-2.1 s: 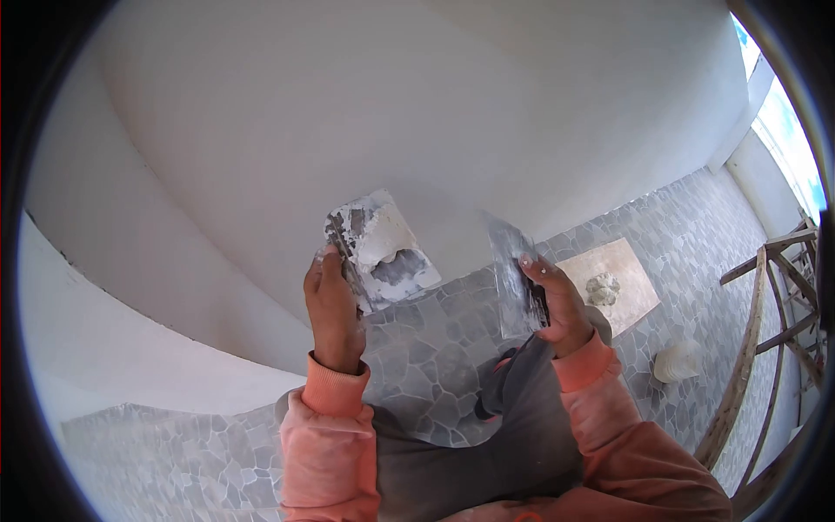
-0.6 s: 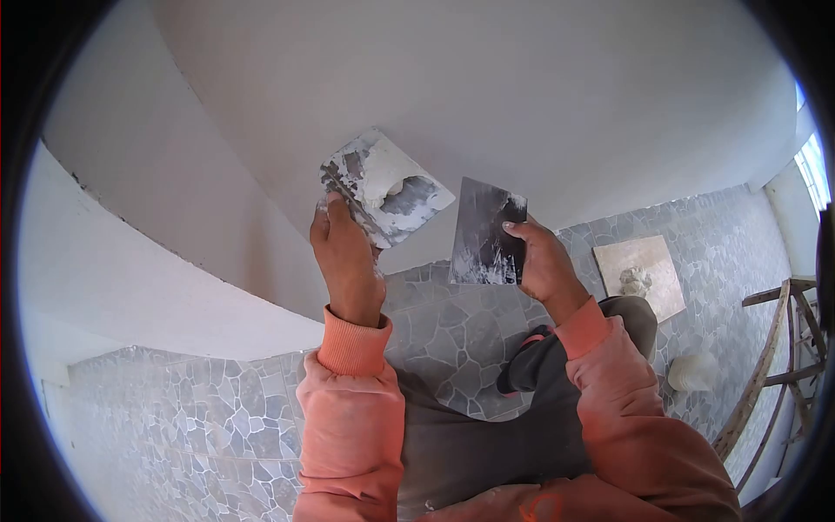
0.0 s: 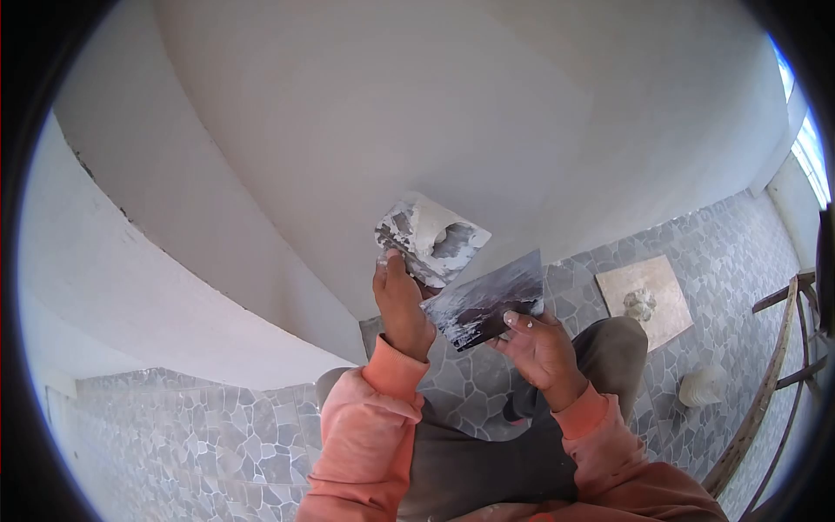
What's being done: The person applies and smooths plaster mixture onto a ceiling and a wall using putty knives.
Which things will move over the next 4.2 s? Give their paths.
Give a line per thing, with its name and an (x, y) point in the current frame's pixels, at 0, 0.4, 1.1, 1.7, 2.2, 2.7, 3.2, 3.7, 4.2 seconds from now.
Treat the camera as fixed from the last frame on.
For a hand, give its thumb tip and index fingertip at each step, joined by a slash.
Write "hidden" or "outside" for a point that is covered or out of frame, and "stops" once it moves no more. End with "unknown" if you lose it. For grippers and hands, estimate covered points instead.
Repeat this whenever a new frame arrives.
large plaster-covered putty knife: (432, 241) (451, 246) (450, 246) (434, 242) (434, 242) (439, 255) (441, 253) (441, 253) (460, 257)
small dark flexible putty knife: (487, 300) (487, 316) (489, 313) (492, 328) (557, 312) (568, 316) (473, 283) (470, 287) (576, 247)
left hand: (394, 247)/(413, 239) (413, 247)/(434, 241) (416, 254)/(433, 249) (401, 250)/(416, 241) (392, 242)/(407, 236) (400, 235)/(419, 235) (419, 246)/(434, 251) stops
right hand: (512, 317)/(510, 292) (505, 325)/(507, 310) (509, 320)/(517, 311) (506, 345)/(510, 327) (580, 326)/(580, 311) (589, 308)/(579, 291) (515, 296)/(481, 278) (517, 294)/(475, 286) (606, 247)/(583, 236)

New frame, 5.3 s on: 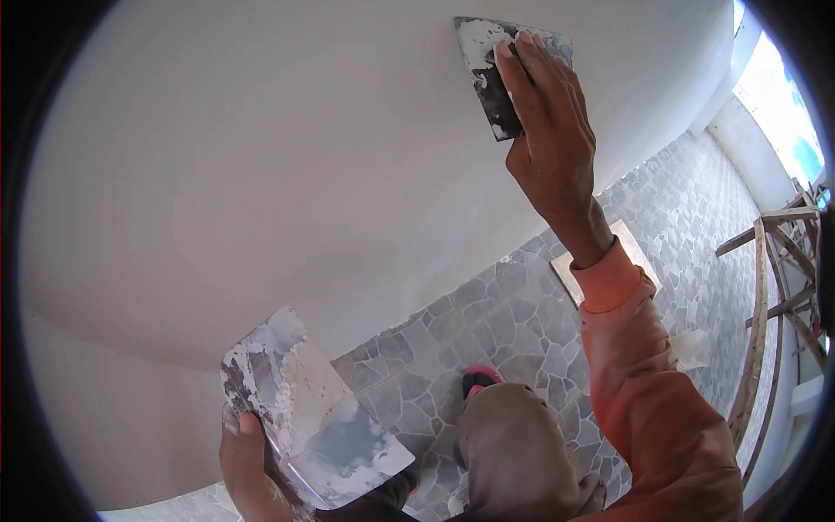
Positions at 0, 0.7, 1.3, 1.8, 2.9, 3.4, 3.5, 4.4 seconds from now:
large plaster-covered putty knife: (313, 411) (319, 374) (320, 384) (317, 378) (323, 377) (331, 375) (331, 375) (337, 367)
small dark flexible putty knife: (506, 72) (456, 238) (456, 78) (434, 235) (453, 224) (545, 118) (551, 55) (486, 209)
left hand: (236, 410)/(244, 390) (253, 376)/(267, 358) (252, 384)/(271, 367) (250, 381)/(269, 363) (258, 377)/(276, 357) (268, 373)/(287, 356) (264, 376)/(283, 357) (269, 366)/(287, 354)
right hand: (527, 103)/(499, 55) (460, 258)/(447, 233) (482, 113)/(446, 55) (441, 253)/(423, 226) (464, 245)/(442, 211) (567, 152)/(556, 99) (580, 91)/(562, 36) (508, 229)/(492, 193)

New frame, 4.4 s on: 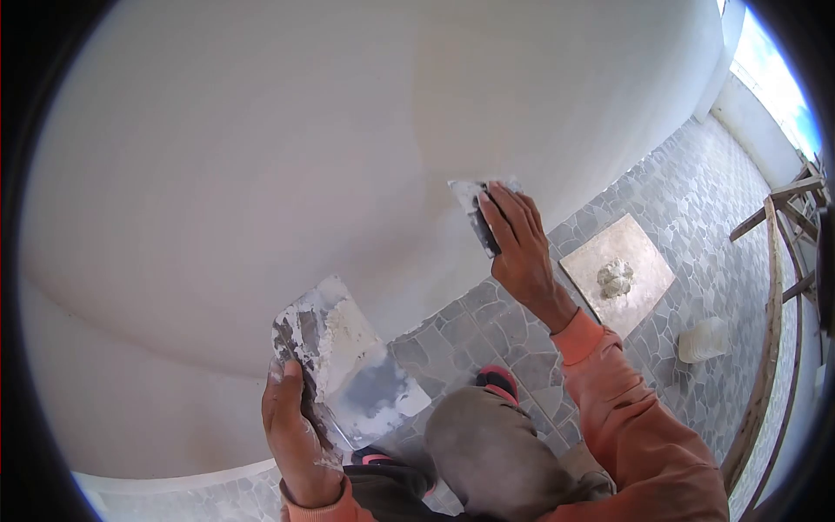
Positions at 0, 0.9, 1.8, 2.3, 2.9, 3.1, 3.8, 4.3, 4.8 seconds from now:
large plaster-covered putty knife: (347, 363) (347, 356) (332, 376) (325, 372) (329, 366) (329, 364) (328, 365) (327, 362) (310, 361)
small dark flexible putty knife: (480, 213) (450, 239) (352, 20) (416, 223) (381, 20) (394, 157) (414, 216) (374, 379) (368, 396)
left hand: (285, 363)/(302, 353) (290, 356)/(306, 342) (270, 373)/(289, 359) (266, 376)/(282, 362) (276, 367)/(290, 355) (275, 367)/(289, 356) (275, 367)/(290, 353) (277, 360)/(297, 346) (277, 360)/(295, 359)
right hand: (504, 230)/(483, 197) (465, 259)/(440, 231) (397, 44)/outside (423, 238)/(403, 214) (420, 66)/(391, 7) (416, 180)/(383, 139) (419, 228)/(399, 204) (444, 362)/(363, 381) (430, 385)/(373, 399)

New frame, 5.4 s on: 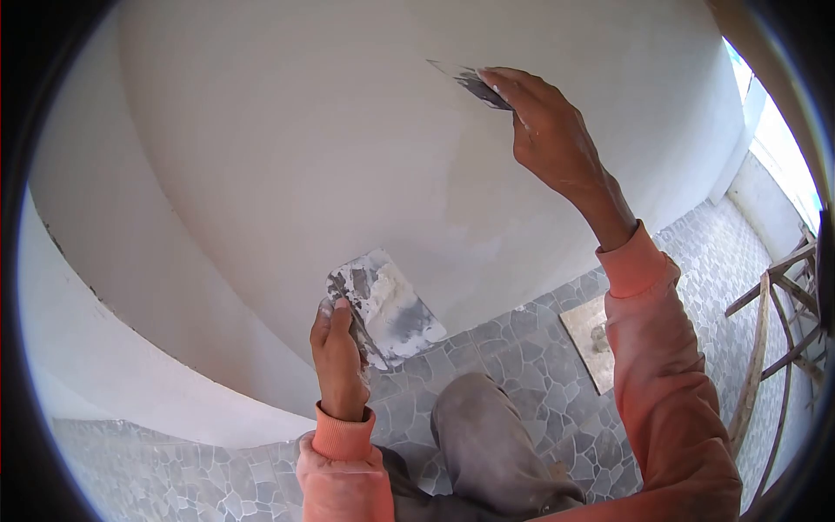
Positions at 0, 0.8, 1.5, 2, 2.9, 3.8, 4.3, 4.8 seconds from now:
small dark flexible putty knife: (476, 84) (454, 233) (479, 171) (450, 206) (478, 113) (471, 80) (457, 199) (452, 202)
left hand: (340, 301)/(354, 303) (335, 304)/(340, 294) (341, 301)/(352, 291) stops
right hand: (517, 102)/(489, 75) (457, 244)/(445, 224) (498, 191)/(489, 159) (456, 222)/(444, 196) (500, 132)/(480, 102) (487, 117)/(488, 79) (477, 220)/(472, 186) (477, 209)/(466, 178)

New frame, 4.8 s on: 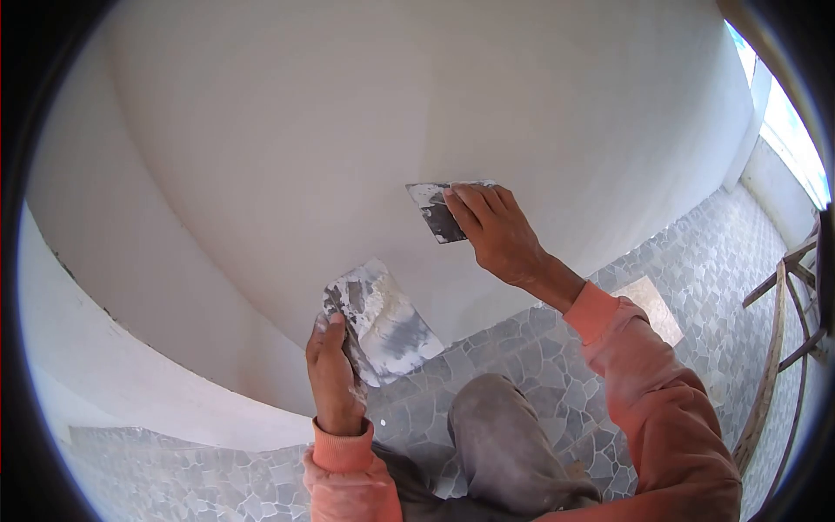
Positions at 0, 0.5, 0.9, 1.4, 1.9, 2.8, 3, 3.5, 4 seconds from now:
large plaster-covered putty knife: (380, 324) (380, 323) (380, 322) (383, 320) (383, 324) (380, 322) (380, 323) (395, 326) (402, 325)
small dark flexible putty knife: (445, 209) (455, 127) (520, 95) (514, 189) (551, 198) (470, 159) (463, 239) (495, 273) (443, 338)
left hand: (334, 317)/(347, 305) (336, 319)/(348, 303) (335, 316)/(348, 305) (338, 309)/(350, 301) (339, 312)/(351, 303) (336, 312)/(349, 306) (335, 315)/(347, 308) (356, 312)/(372, 304) (379, 314)/(390, 308)
right hand: (473, 214)/(458, 183) (489, 149)/(469, 115) (552, 114)/(528, 85) (529, 202)/(511, 176) (545, 215)/(548, 193) (491, 177)/(474, 146) (471, 251)/(460, 228) (510, 298)/(494, 278) (486, 333)/(441, 339)

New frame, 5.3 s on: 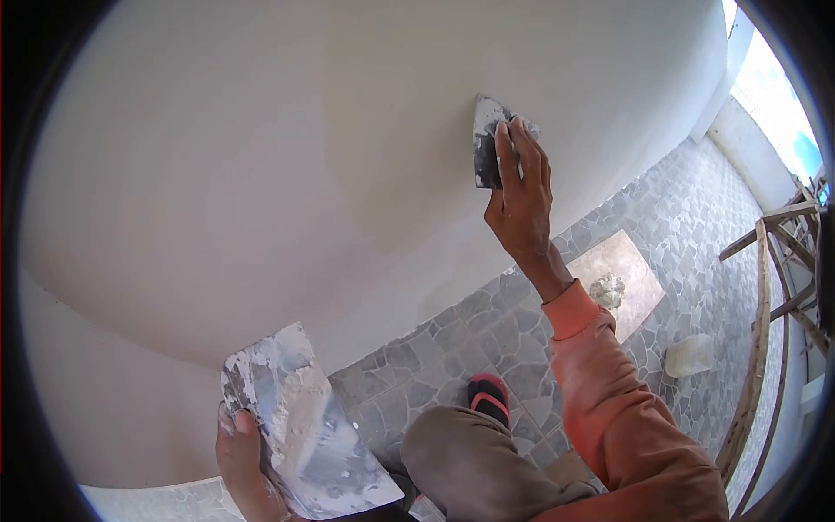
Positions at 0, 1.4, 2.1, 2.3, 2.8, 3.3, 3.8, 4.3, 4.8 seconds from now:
large plaster-covered putty knife: (305, 424) (333, 418) (338, 411) (338, 411) (345, 406) (327, 411) (328, 416) (332, 418) (342, 413)
small dark flexible putty knife: (498, 141) (510, 39) (523, 183) (549, 83) (472, 243) (536, 174) (561, 32) (545, 216) (478, 197)
left hand: (232, 415)/(245, 393) (261, 403)/(276, 377) (270, 398)/(287, 374) (268, 396)/(285, 373) (277, 401)/(296, 369) (265, 401)/(281, 375) (262, 407)/(280, 385) (263, 408)/(285, 384) (277, 404)/(295, 378)
right hand: (509, 170)/(501, 127) (560, 74)/(526, 19) (539, 209)/(534, 166) (573, 121)/(564, 70) (480, 260)/(478, 232) (520, 199)/(533, 171) (584, 83)/(579, 25) (542, 234)/(545, 202) (498, 242)/(496, 189)

